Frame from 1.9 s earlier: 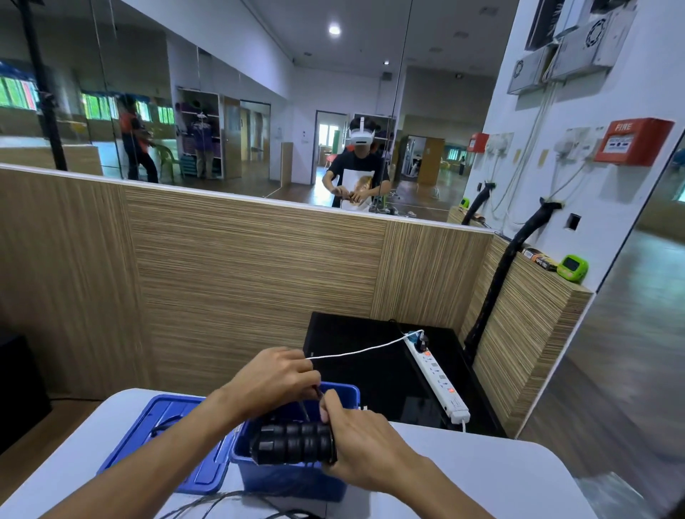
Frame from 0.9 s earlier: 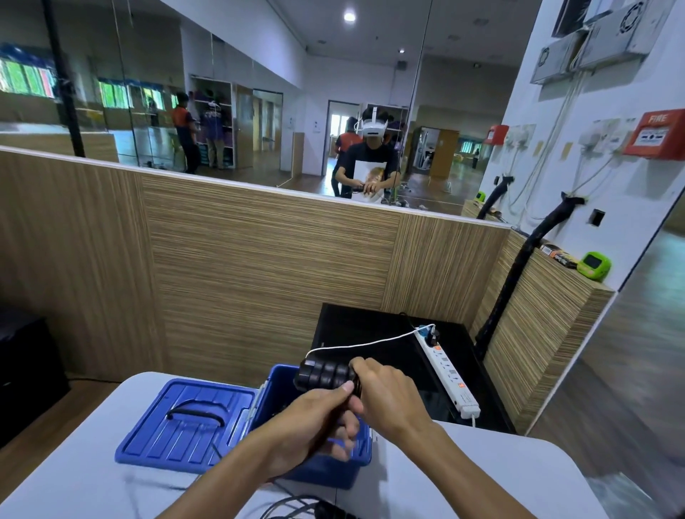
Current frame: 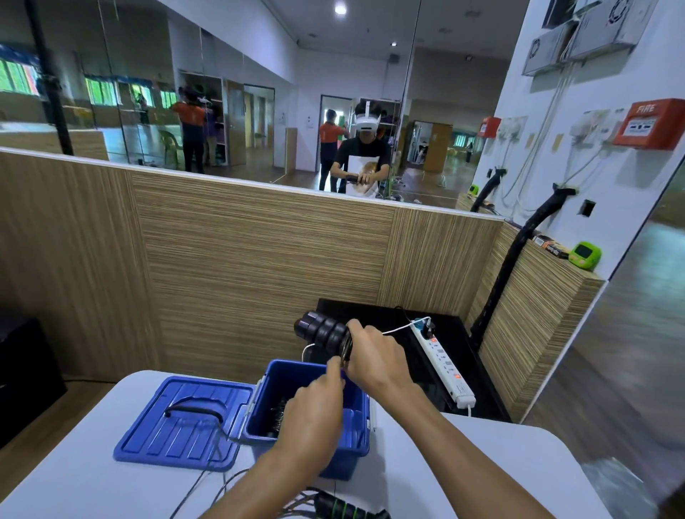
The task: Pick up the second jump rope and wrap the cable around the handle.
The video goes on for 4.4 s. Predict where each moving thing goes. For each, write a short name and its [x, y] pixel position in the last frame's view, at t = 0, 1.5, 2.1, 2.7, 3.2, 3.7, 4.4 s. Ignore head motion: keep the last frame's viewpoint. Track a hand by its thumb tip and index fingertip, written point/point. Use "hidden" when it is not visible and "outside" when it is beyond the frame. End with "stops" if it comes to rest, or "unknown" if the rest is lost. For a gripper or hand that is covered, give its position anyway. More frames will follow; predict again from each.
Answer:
black-handled jump rope: [337, 338] [336, 354] [332, 376] [351, 344] [343, 339] stops
left hand: [338, 384]/[341, 362] [324, 361]/[318, 371] [333, 324]/[324, 321] [350, 330]/[340, 327] [344, 346]/[355, 378] [333, 347]/[338, 349] [354, 347]/[359, 375]
right hand: [347, 350]/[351, 333] [321, 396]/[330, 358] [314, 403]/[341, 350] [334, 347]/[346, 322] [334, 349]/[345, 317] [339, 345]/[355, 325] [356, 347]/[345, 295]

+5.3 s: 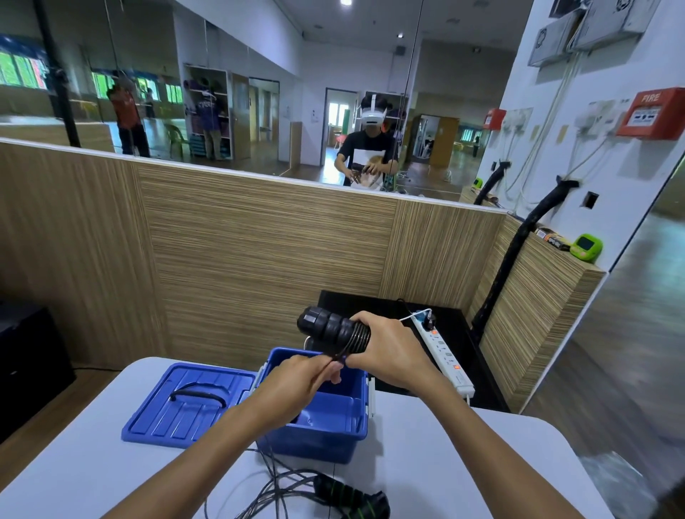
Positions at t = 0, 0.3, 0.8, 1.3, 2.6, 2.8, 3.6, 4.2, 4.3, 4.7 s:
black-handled jump rope: [348, 334] [345, 348] [326, 397] [355, 364] [350, 331] [350, 337] [340, 362] [334, 386] [332, 388] [340, 347]
left hand: [339, 361]/[339, 378] [338, 369]/[337, 371] [326, 352]/[318, 350] [331, 341]/[327, 349] [348, 341]/[343, 375] [344, 356]/[336, 394] [323, 369]/[321, 367] [332, 329]/[326, 329] [330, 322]/[323, 330] [313, 334]/[319, 327]
right hand: [343, 359]/[345, 325] [325, 384]/[329, 346] [325, 422]/[328, 377] [342, 379]/[344, 339] [339, 345]/[361, 326] [340, 348]/[360, 326] [317, 394]/[334, 359] [313, 417]/[341, 375] [311, 414]/[337, 370] [314, 364]/[331, 319]

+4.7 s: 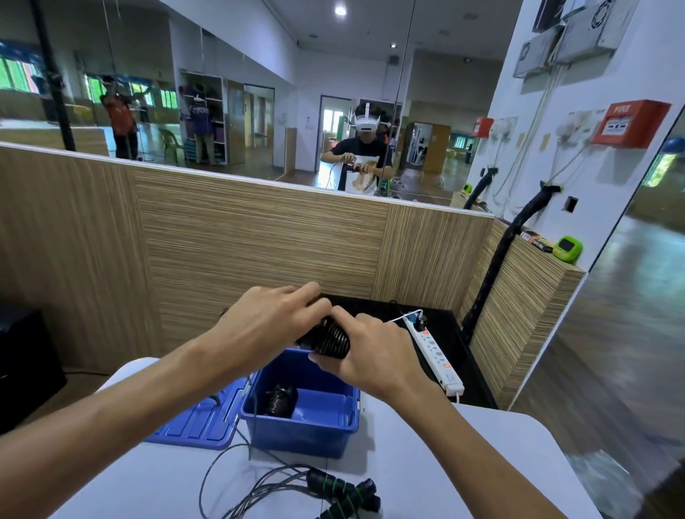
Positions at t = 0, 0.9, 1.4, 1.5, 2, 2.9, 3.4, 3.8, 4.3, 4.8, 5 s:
black-handled jump rope: [331, 338] [337, 320] [341, 330] [340, 333] [336, 363] [331, 380] [330, 377] [342, 353] [337, 342] stops
left hand: [305, 326]/[311, 318] [324, 320]/[328, 355] [330, 353]/[328, 384] [327, 360]/[331, 383] [329, 384]/[327, 375] [319, 334]/[305, 341] [311, 353]/[309, 359] [334, 360]/[322, 358] [330, 336]/[353, 386] [324, 347]/[335, 374] [324, 351]/[333, 379]
right hand: [306, 354]/[322, 312] [324, 331]/[342, 287] [328, 346]/[346, 315] [329, 352]/[341, 321] [318, 397]/[328, 361] [310, 406]/[322, 357] [312, 396]/[329, 353] [326, 368]/[342, 325] [328, 355]/[338, 313] [333, 357]/[346, 311] [334, 363]/[343, 315]

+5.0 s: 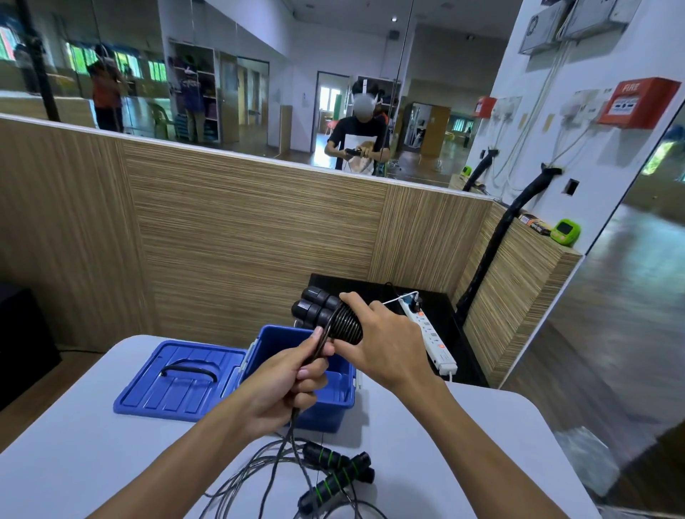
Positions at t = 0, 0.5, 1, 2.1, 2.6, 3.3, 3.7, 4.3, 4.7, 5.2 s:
black-handled jump rope: [338, 320] [336, 324] [330, 332] [337, 396] [325, 387] [329, 377] [336, 362] [339, 347] [331, 353] [323, 334]
left hand: [323, 327]/[332, 353] [323, 339]/[330, 365] [311, 368]/[319, 381] [329, 367]/[317, 362] [313, 342]/[311, 342] [312, 336]/[313, 337] [313, 336]/[304, 345] [292, 392]/[308, 376] [318, 351]/[329, 395] [308, 339]/[317, 365]
right hand: [333, 338]/[342, 292] [326, 341]/[343, 305] [319, 352]/[332, 313] [327, 425]/[341, 387] [310, 407]/[321, 363] [316, 396]/[328, 339] [323, 382]/[336, 332] [322, 361]/[339, 320] [318, 365]/[328, 321] [312, 347]/[327, 314]

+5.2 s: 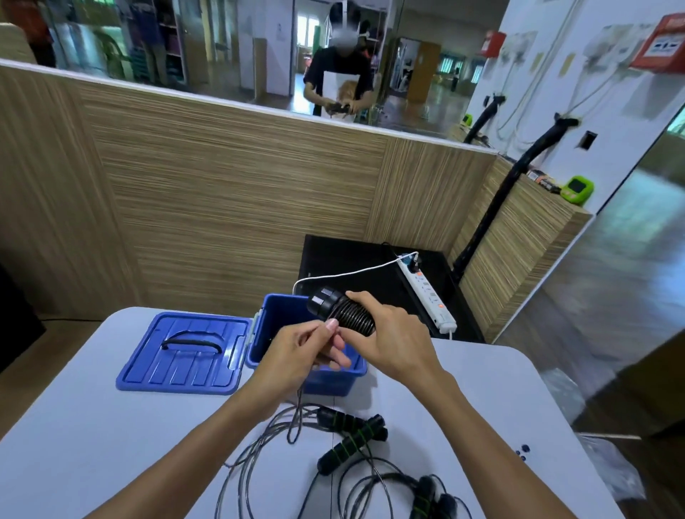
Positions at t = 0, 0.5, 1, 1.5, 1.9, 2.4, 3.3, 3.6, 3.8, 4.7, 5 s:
black-handled jump rope: [348, 312] [335, 307] [313, 341] [307, 368] [302, 374] [299, 355] [328, 344] [334, 339] [332, 337] [321, 340] [324, 343]
left hand: [335, 321]/[345, 346] [299, 344]/[322, 363] [294, 354]/[298, 347] [291, 335]/[305, 340] [287, 319]/[289, 329] [283, 314]/[288, 319] [291, 336]/[291, 334] [293, 358]/[303, 339] [297, 333]/[304, 340] [288, 343]/[284, 368] [276, 359]/[277, 349]
right hand: [335, 326]/[347, 289] [317, 324]/[337, 288] [295, 361]/[300, 320] [287, 387]/[288, 345] [282, 396]/[297, 355] [285, 373]/[299, 316] [318, 358]/[333, 311] [322, 354]/[339, 309] [323, 350]/[339, 306] [314, 355]/[329, 305] [311, 357]/[331, 314]

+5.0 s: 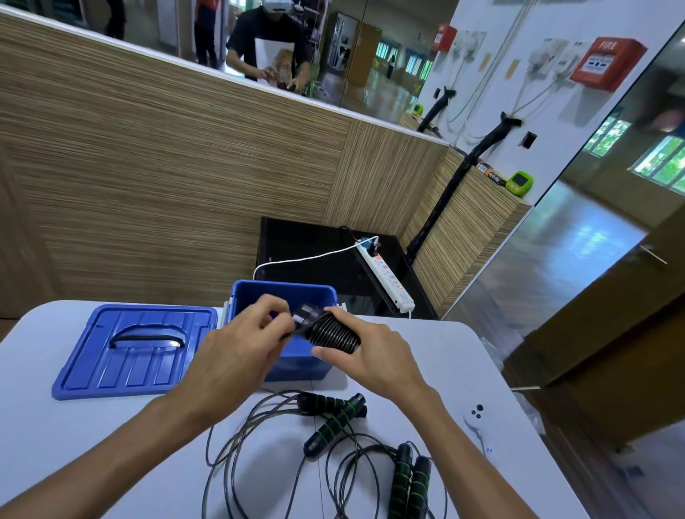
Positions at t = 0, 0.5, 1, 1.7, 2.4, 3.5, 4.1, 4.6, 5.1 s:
black-handled jump rope: [330, 331] [334, 324] [331, 317] [336, 321] [328, 325] [337, 321] [329, 320] [327, 327] [322, 324]
left hand: [281, 350]/[287, 340] [251, 315]/[275, 324] [300, 339]/[284, 349] [307, 344]/[293, 357] [292, 347]/[293, 347] [297, 355]/[292, 349] [311, 348]/[304, 352] [292, 342]/[286, 348] [301, 340]/[304, 335]
right hand: [316, 346]/[330, 301] [317, 337]/[330, 301] [317, 331]/[331, 295] [320, 336]/[337, 295] [312, 340]/[328, 298] [321, 334]/[329, 306] [316, 337]/[319, 303] [312, 342]/[323, 310] [317, 332]/[311, 318]

